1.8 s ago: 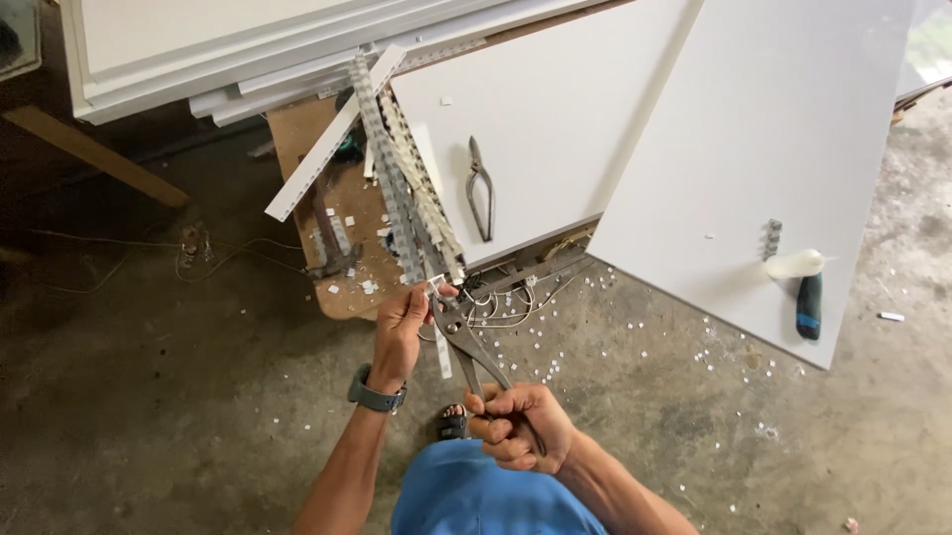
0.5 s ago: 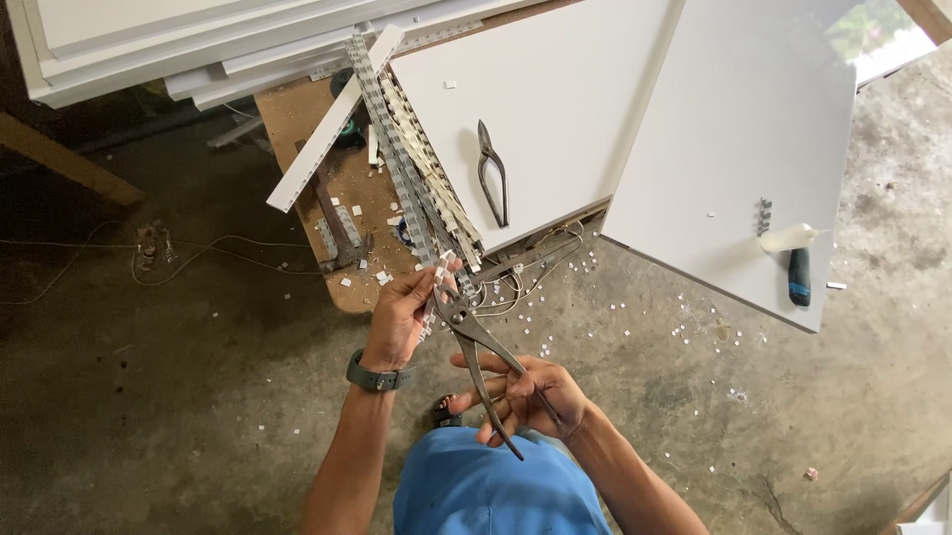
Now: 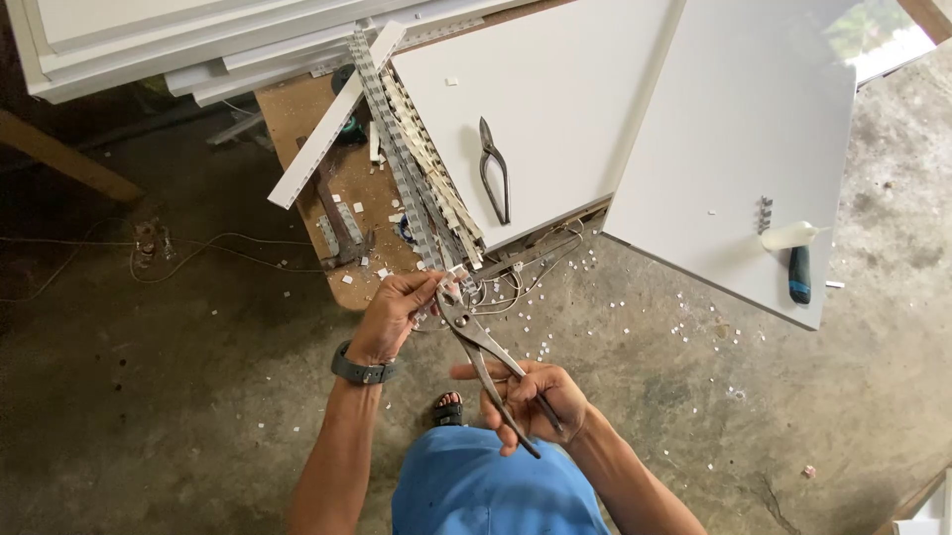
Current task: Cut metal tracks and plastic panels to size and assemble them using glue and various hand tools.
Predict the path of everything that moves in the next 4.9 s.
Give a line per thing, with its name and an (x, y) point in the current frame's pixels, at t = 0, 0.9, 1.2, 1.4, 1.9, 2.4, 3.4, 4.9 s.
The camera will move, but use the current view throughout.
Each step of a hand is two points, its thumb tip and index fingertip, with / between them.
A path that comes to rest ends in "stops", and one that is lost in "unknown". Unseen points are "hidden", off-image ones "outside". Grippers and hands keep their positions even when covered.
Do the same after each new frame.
silver slip-joint pliers: (474, 339) (467, 339) (475, 341) (478, 338) (466, 337) (455, 328) (470, 326) (456, 335)
short white notched plastic strip: (442, 285) (437, 288) (442, 288) (438, 291) (415, 287) (418, 276) (444, 265) (424, 277)
left hand: (432, 280)/(453, 275) (425, 287)/(444, 287) (431, 295)/(449, 287) (429, 292)/(446, 284) (407, 267)/(431, 261) (412, 269)/(435, 266) (425, 275)/(443, 267) (416, 284)/(434, 267)
right hand: (528, 391)/(456, 372) (512, 393)/(478, 396) (510, 399)/(481, 392) (508, 397)/(486, 378) (509, 386)/(464, 357) (508, 380)/(443, 346) (500, 385)/(453, 348) (505, 392)/(456, 356)

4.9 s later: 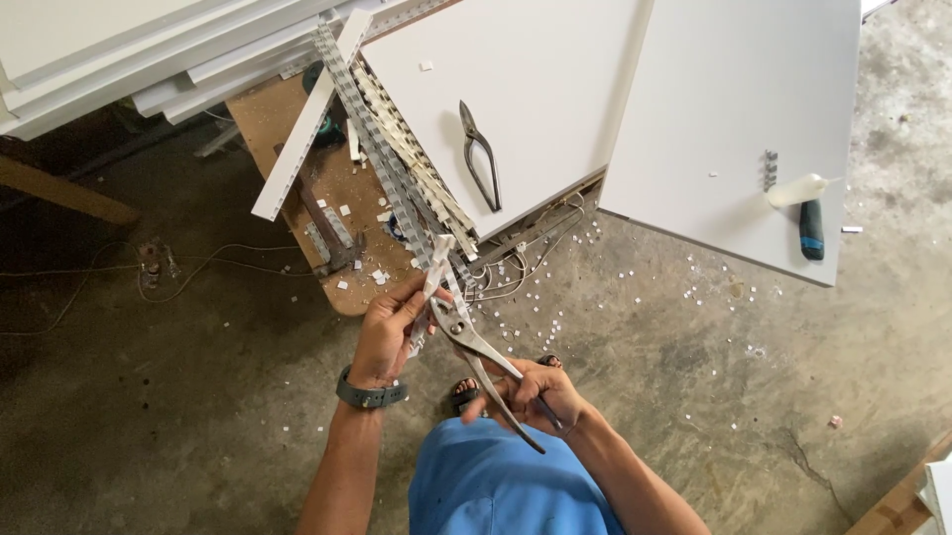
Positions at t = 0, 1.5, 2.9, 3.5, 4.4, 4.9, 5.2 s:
silver slip-joint pliers: (469, 340) (478, 349) (526, 313) (488, 152) (478, 150) stops
short white notched plastic strip: (430, 285) (440, 301) (397, 311) (435, 373) (551, 264) (551, 245) (553, 240)
left hand: (423, 293)/(439, 274) (434, 282)/(460, 299) (384, 288)/(414, 293) (436, 352)/(443, 365) (552, 264)/(547, 259) (544, 242)/(547, 239) (550, 239)/(550, 238)
right hand: (523, 395)/(471, 361) (530, 397)/(500, 394) (527, 342)/(512, 321) (476, 180)/(499, 152) (577, 266)/(577, 264) (566, 251)/(564, 252) (573, 250)/(570, 250)

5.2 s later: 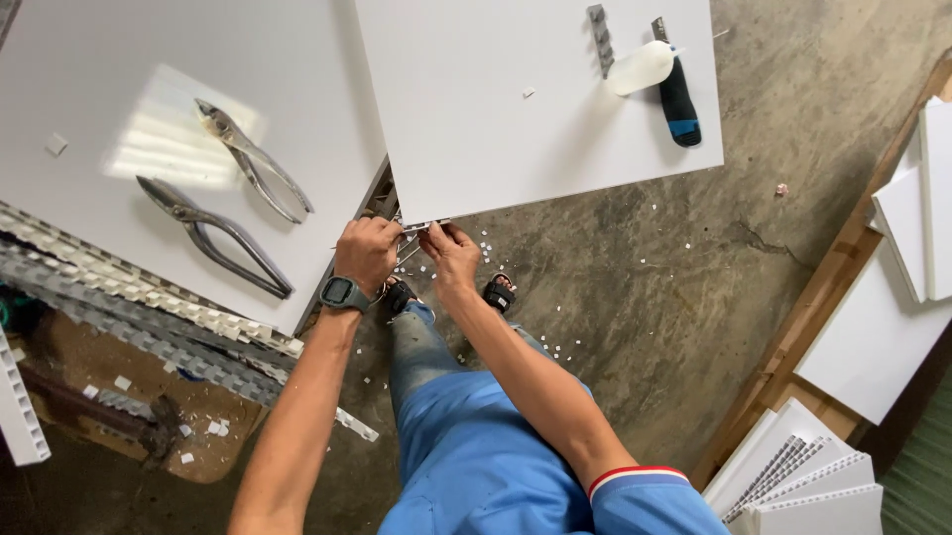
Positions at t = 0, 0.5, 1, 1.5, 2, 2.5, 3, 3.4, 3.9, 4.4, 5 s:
short white notched plastic strip: (405, 229) (405, 229) (399, 231) (383, 238) (383, 240) (378, 241) (370, 244) (368, 245) (374, 242) (383, 241) (401, 249)
left hand: (398, 234)/(397, 231) (396, 234)/(399, 232) (401, 234)/(395, 216) (417, 232)/(408, 206) (422, 232)/(416, 214) (420, 235)/(413, 213) (427, 239)/(417, 220) (432, 240)/(416, 225) (439, 232)/(415, 219) (444, 238)/(441, 233) (434, 234)/(452, 237)
right hand: (435, 226)/(435, 222) (436, 226)/(434, 221) (440, 224)/(437, 218) (451, 225)/(446, 221) (469, 214)/(451, 225) (457, 205)/(446, 230) (459, 206)/(453, 233) (455, 210)/(447, 238) (476, 245)/(475, 243) (494, 207)/(499, 206) (516, 221)/(514, 218)

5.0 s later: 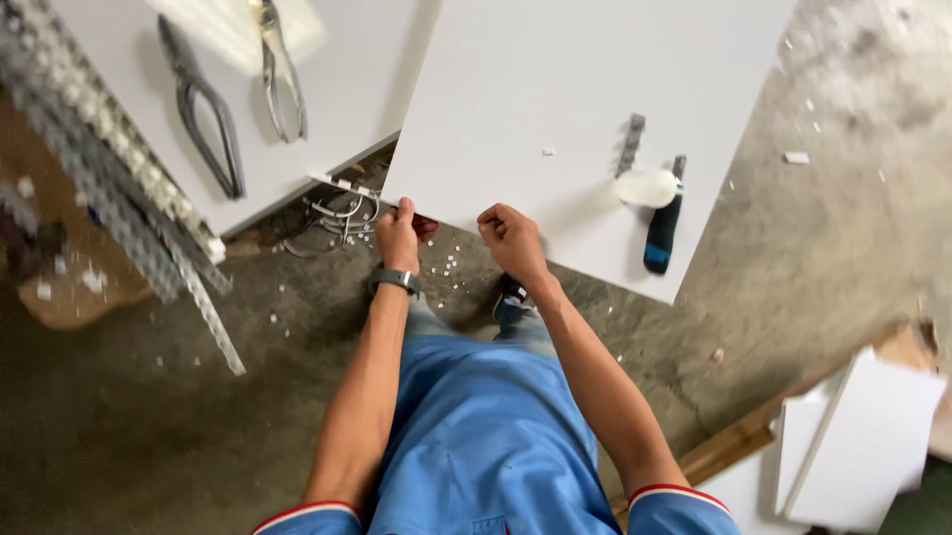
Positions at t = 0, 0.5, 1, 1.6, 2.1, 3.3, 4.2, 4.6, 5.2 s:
short white notched plastic strip: (367, 193) (383, 216) (393, 210) (393, 211) (392, 212) (387, 207) (380, 203) stops
left hand: (405, 197)/(420, 209) (414, 217)/(428, 225) (427, 214)/(437, 226) (430, 216)/(441, 228) (429, 229)/(422, 227) (404, 214)/(407, 212) (393, 203)/(397, 209) stops
right hand: (483, 224)/(482, 221) (441, 241)/(476, 239) (443, 240)/(477, 246) (447, 238)/(483, 241) (449, 236)/(482, 242) (457, 237)/(486, 239) (655, 241)/(672, 223) (651, 233)/(671, 207) (620, 191)/(672, 167)

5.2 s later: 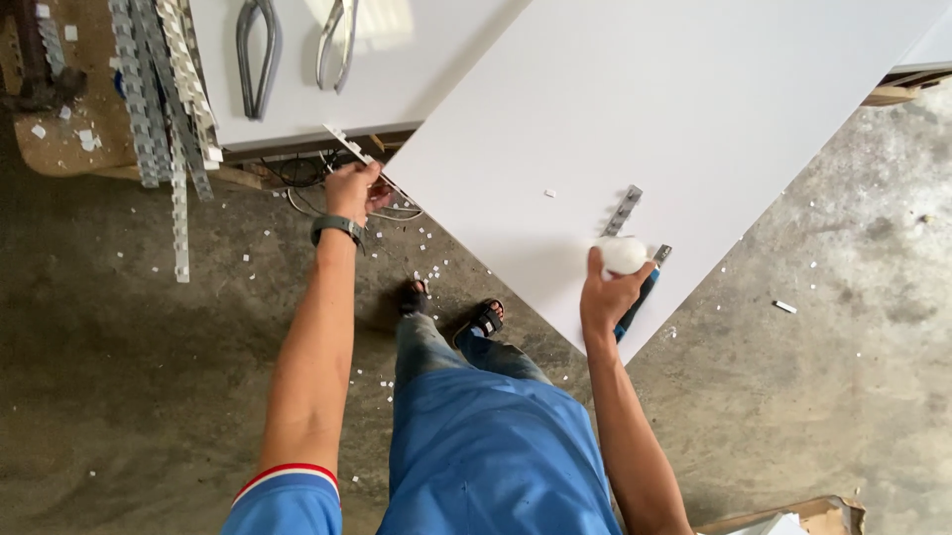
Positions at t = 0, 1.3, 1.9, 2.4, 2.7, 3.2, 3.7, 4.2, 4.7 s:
translucent white glue bottle: (620, 256) (435, 240) (438, 241) (442, 248) (446, 252) (444, 252) (430, 240) stops
right hand: (595, 251)/(652, 251) (435, 251)/(456, 237) (440, 250)/(460, 239) (443, 256)/(463, 246) (447, 258)/(466, 248) (446, 258)/(464, 247) (431, 240)/(448, 233) (438, 228)/(441, 233) (444, 224)/(442, 230)

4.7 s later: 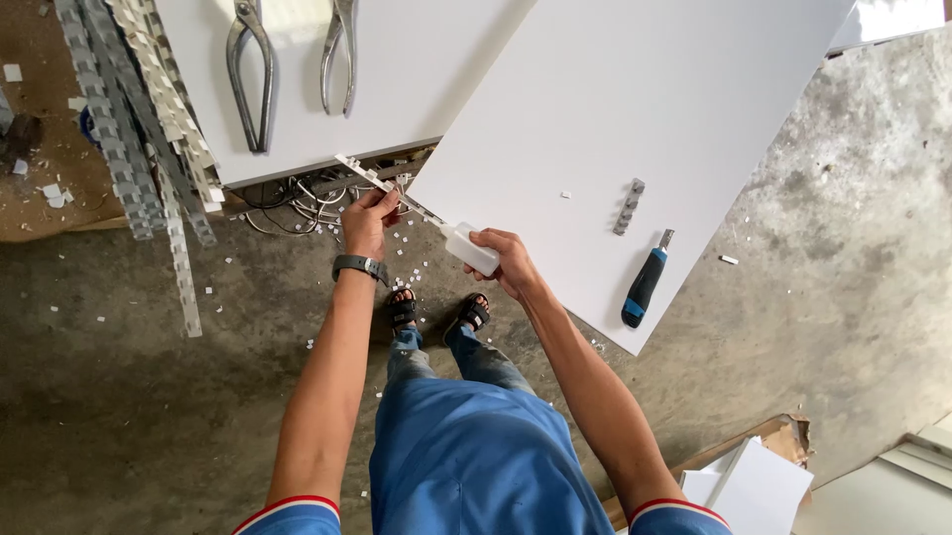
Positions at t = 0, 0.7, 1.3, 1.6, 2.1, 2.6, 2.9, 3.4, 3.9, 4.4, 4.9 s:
translucent white glue bottle: (472, 250) (474, 249) (524, 246) (549, 226) (542, 214) stops
left hand: (394, 192)/(394, 190) (390, 191)/(389, 188) (397, 186)/(396, 189) (397, 186)/(397, 186) (396, 183)/(395, 184) (390, 181)/(390, 189) (392, 187)/(395, 192) (400, 180)/(400, 188) (401, 182)/(402, 190) (397, 190)/(400, 197) (404, 195)/(411, 202)
right hand: (477, 235)/(468, 240) (478, 236)/(471, 238) (525, 256)/(522, 226) (527, 235)/(559, 213) (518, 226)/(566, 206) (443, 259)/(467, 232) (416, 207)/(443, 183) (420, 205)/(444, 191) (411, 196)/(444, 191) (416, 201)/(444, 192) (420, 200)/(445, 191)

